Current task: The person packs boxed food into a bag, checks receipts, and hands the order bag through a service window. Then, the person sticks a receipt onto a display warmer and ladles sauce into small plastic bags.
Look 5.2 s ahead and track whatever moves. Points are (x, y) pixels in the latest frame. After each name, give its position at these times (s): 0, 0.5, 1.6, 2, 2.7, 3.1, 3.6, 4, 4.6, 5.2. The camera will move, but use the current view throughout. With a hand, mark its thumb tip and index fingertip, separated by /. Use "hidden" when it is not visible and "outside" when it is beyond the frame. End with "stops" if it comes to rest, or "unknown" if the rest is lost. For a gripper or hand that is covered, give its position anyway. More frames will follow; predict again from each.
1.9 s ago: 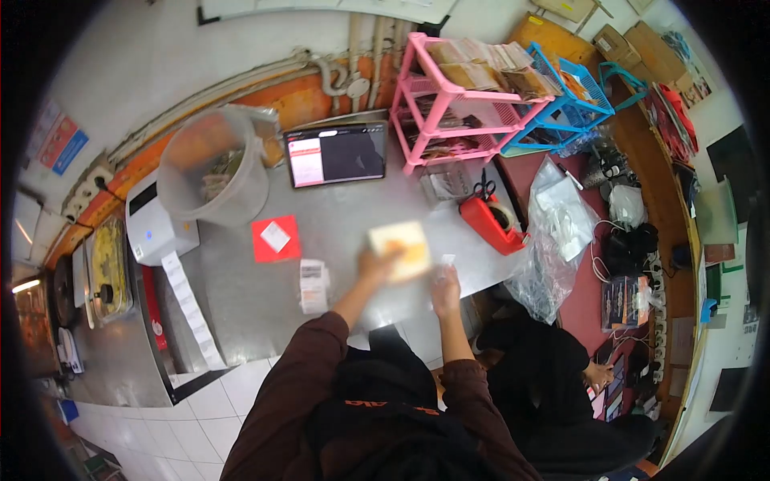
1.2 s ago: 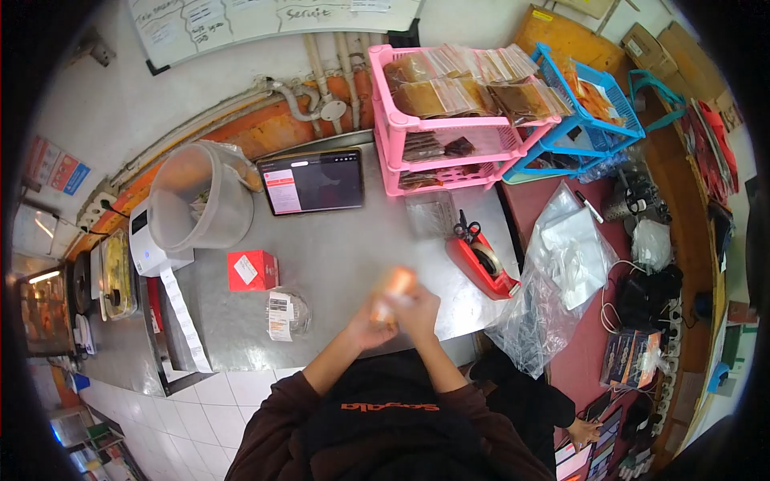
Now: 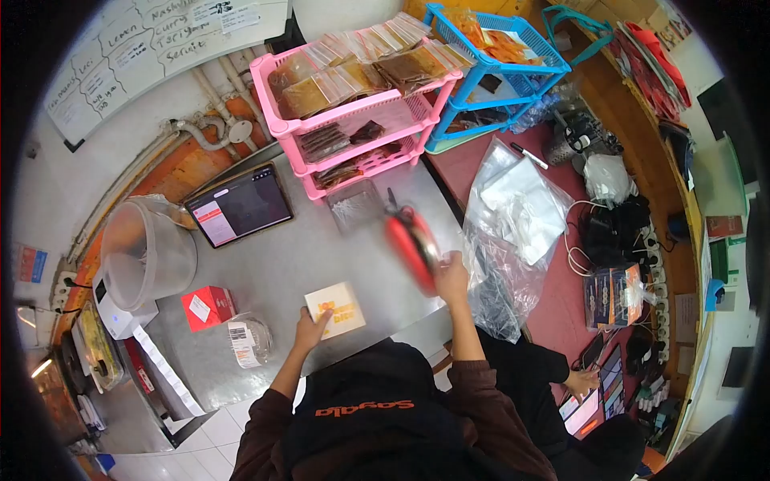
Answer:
cream food box with orange lettering: (334, 310) (352, 311) (354, 309) (354, 309) (366, 289) (355, 281) (356, 278) (373, 281) (368, 277) (368, 277)
clear plastic cup with label: (249, 340) (249, 340) (247, 342) (287, 322) (297, 319) stops
red fabric tote bag: hidden hidden hidden hidden hidden hidden hidden hidden (684, 71) (665, 52)
left hand: (329, 311)/(314, 309) (348, 318)/(328, 291) (214, 340)/(199, 341) (276, 337)/(253, 322) (342, 325)/(343, 284) (330, 303)/(333, 292) (350, 299)/(347, 273) (383, 307)/(383, 286) (490, 263)/(496, 248) (396, 260)/(391, 244)
right hand: (438, 261)/(448, 256) (446, 305)/(445, 305) (455, 305)/(457, 306) (361, 338)/(363, 331) (371, 329)/(368, 335) (348, 293)/(350, 307) (486, 250)/(486, 249) (534, 222)/(538, 223) (695, 114)/(695, 107) (679, 69)/(684, 75)

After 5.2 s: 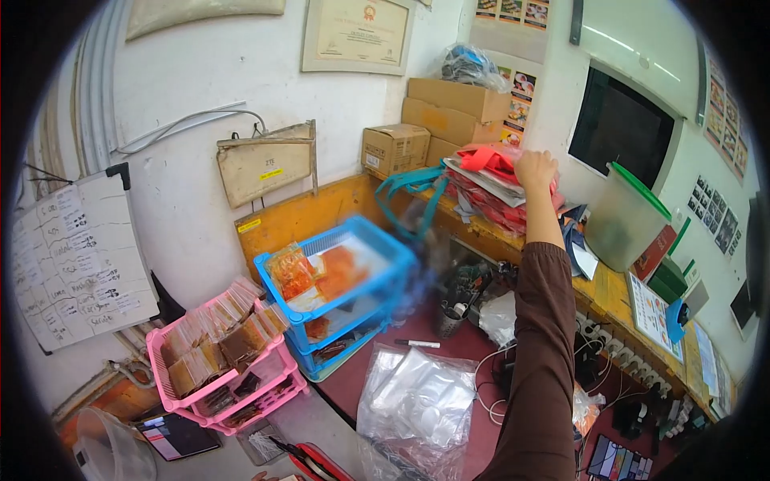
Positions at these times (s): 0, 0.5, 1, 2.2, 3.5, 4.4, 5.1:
red fabric tote bag: (493, 161) (496, 160) (498, 159) outside hidden hidden outside

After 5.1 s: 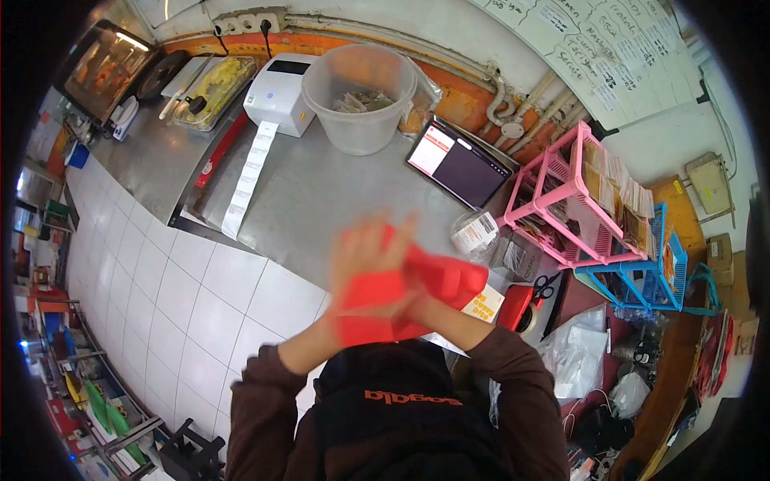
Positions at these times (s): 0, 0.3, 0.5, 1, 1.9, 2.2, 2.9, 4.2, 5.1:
clear plastic cup with label: (475, 233) (475, 233) (475, 233) (475, 233) (475, 233) (475, 233) (475, 233) (390, 284) hidden
red fabric tote bag: (409, 283) (386, 289) (391, 288) (403, 290) (379, 269) (380, 275) (399, 281) (382, 262) (435, 259)
left hand: (393, 262)/(397, 226) (357, 248)/(362, 236) (351, 269)/(354, 251) (361, 312)/(368, 305) (347, 280)/(333, 238) (350, 293)/(331, 245) (366, 297)/(351, 240) (347, 287)/(333, 223) (383, 349)/(368, 339)
right hand: (395, 293)/(383, 270) (410, 309)/(399, 289) (420, 307)/(408, 290) (467, 316)/(484, 273) (342, 269)/(357, 229) (370, 277)/(370, 267) (411, 304)/(417, 285) (405, 254)/(380, 269) (522, 230)/(527, 196)

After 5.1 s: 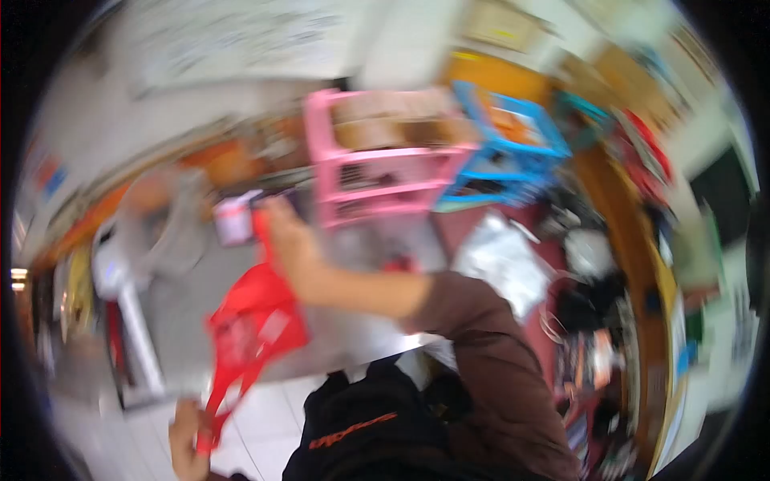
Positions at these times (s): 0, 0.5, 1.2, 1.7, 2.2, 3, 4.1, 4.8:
red fabric tote bag: (256, 322) (345, 303) stops

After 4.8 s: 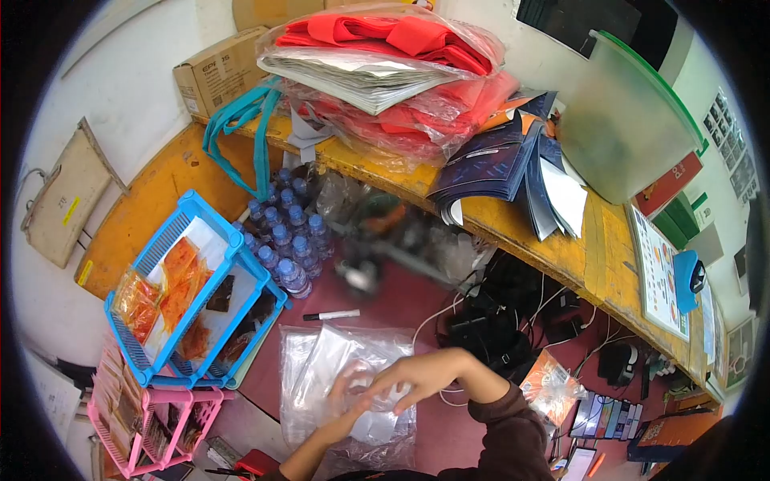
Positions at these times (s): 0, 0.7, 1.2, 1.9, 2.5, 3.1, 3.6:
crumpled clear plastic glove: (367, 387) (336, 399) (239, 432) outside outside outside outside
plastic-wrapped dark cutlery: hidden hidden (438, 276) outside outside outside outside
left hand: (360, 396)/(356, 368) (348, 405)/(341, 401) (253, 447)/(245, 445) outside unknown
right hand: (394, 400)/(377, 390) (420, 223)/(421, 223) (438, 280)/(434, 274) outside outside outside outside

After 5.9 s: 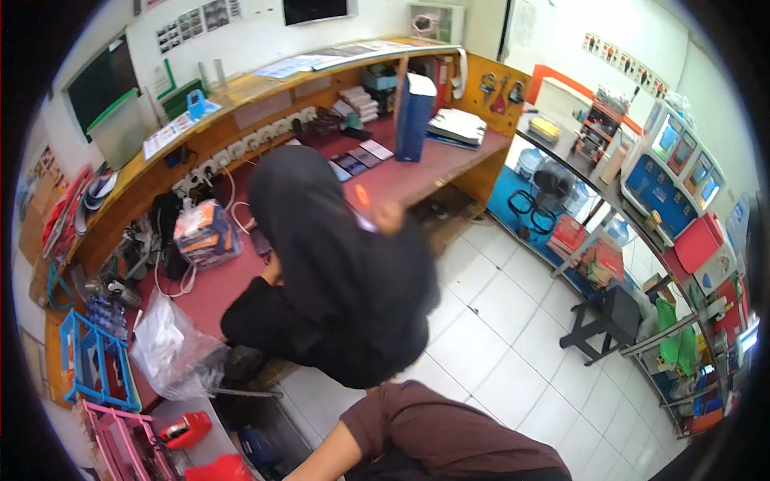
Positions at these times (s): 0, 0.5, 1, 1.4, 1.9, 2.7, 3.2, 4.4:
red fabric tote bag: hidden (563, 324) (543, 177) (517, 106) (469, 81) (444, 84) stops

